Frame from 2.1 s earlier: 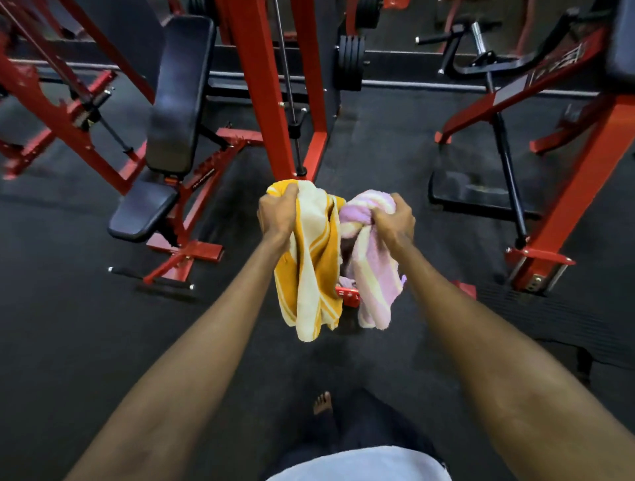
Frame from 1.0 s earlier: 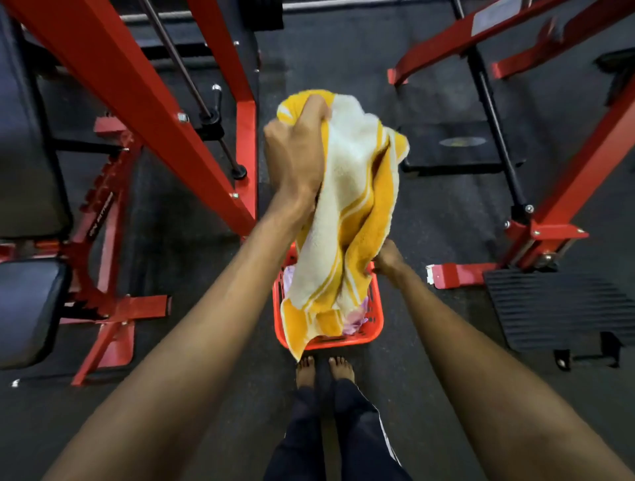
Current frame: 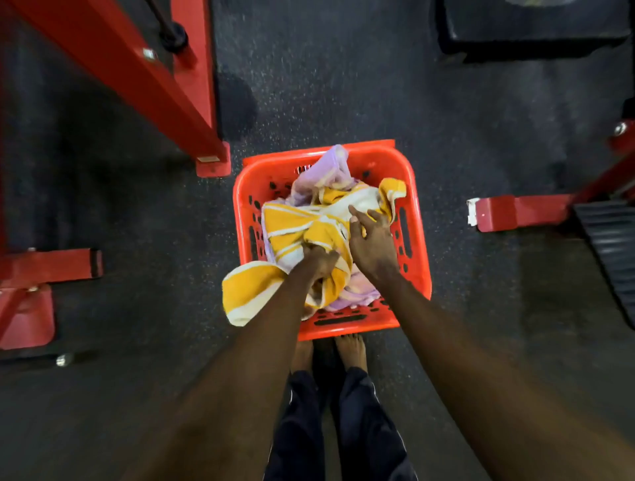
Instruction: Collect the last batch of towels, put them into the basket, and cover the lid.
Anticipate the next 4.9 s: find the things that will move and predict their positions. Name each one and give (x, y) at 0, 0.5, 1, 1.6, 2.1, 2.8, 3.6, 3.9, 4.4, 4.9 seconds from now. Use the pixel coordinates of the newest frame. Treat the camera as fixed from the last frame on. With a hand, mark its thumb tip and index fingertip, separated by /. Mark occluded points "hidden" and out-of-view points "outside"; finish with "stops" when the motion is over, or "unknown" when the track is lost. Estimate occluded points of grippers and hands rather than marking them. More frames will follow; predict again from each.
yellow and white striped towel: (308, 243) (310, 257) stops
left hand: (340, 249)/(315, 248) (278, 45)/(289, 86) unknown
right hand: (354, 220)/(350, 206) (357, 39)/(347, 50) unknown

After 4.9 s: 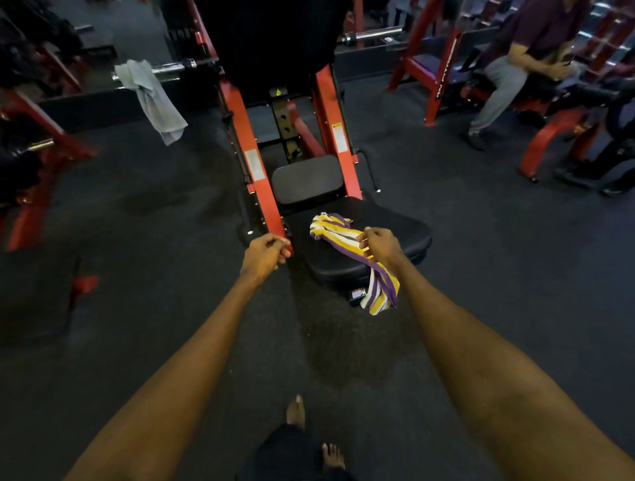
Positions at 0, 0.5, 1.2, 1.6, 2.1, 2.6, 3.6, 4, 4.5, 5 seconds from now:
purple, yellow and white striped towel: (359, 253) (359, 253) (343, 248) (337, 229) (249, 169) (191, 140) (170, 103) (180, 104) (146, 102) (61, 119)
light grey towel: (152, 99) (152, 99) (152, 99) (152, 99) (152, 99) (152, 99) (152, 93) (164, 108) (91, 89) outside
left hand: (283, 241)/(289, 243) (301, 195)/(307, 196) (316, 190)/(319, 192) (286, 158)/(290, 160) (161, 116)/(167, 118) (107, 87)/(113, 90) (125, 55)/(116, 47) (135, 71)/(133, 62) (53, 47)/(52, 46) outside
right hand: (368, 229)/(357, 243) (365, 211)/(359, 220) (355, 245)/(363, 239) (321, 184)/(325, 185) (224, 106)/(227, 116) (170, 74)/(173, 82) (153, 48)/(155, 54) (154, 51)/(156, 56) (109, 51)/(110, 55) outside/(5, 83)

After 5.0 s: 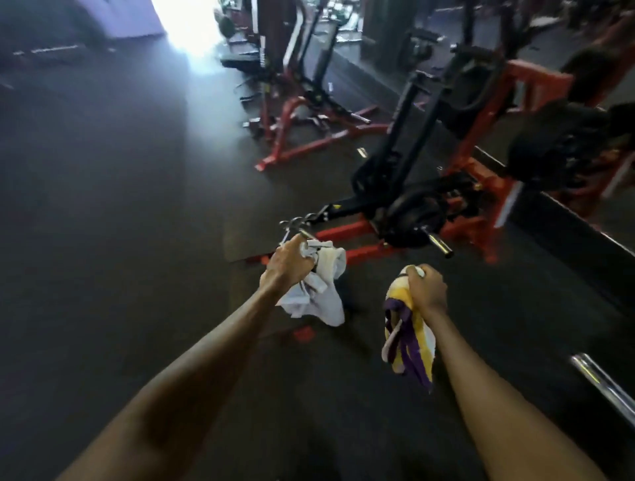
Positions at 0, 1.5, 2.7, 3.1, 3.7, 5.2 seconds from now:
purple, yellow and white striped towel: (409, 327) outside outside outside outside outside
light grey towel: (316, 283) outside outside outside hidden outside
left hand: (302, 258)/(298, 252) outside outside unknown
right hand: (401, 268)/(398, 277) outside outside outside outside outside

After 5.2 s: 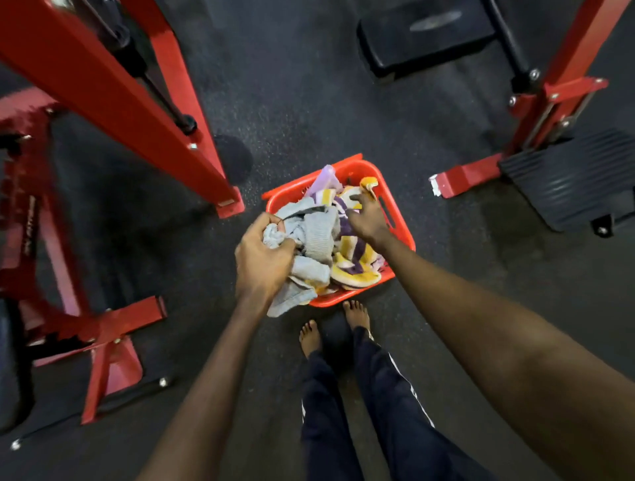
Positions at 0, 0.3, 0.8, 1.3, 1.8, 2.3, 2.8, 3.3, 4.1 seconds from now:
light grey towel: (303, 248) (345, 183) (313, 236) (313, 238) (313, 238) (313, 238) (313, 238) hidden hidden
orange perforated basket lid: (313, 176) (313, 176) (313, 176) (313, 176) (309, 169) (298, 153) (317, 138) (343, 207) (339, 231)
left hand: (286, 238)/(284, 231) (326, 195)/(326, 186) (317, 248)/(305, 243) (302, 213)/(301, 214) (306, 174)/(302, 177) (289, 150)/(286, 153) (226, 183)/(215, 175) (248, 206)/(257, 208) (284, 243)/(279, 235)
right hand: (351, 207)/(351, 200) (376, 124)/(368, 128) (318, 231)/(317, 218) (327, 192)/(326, 183) (324, 186)/(322, 173) (315, 157)/(320, 137) (329, 118)/(337, 105) (367, 110)/(392, 93) (371, 225)/(375, 200)

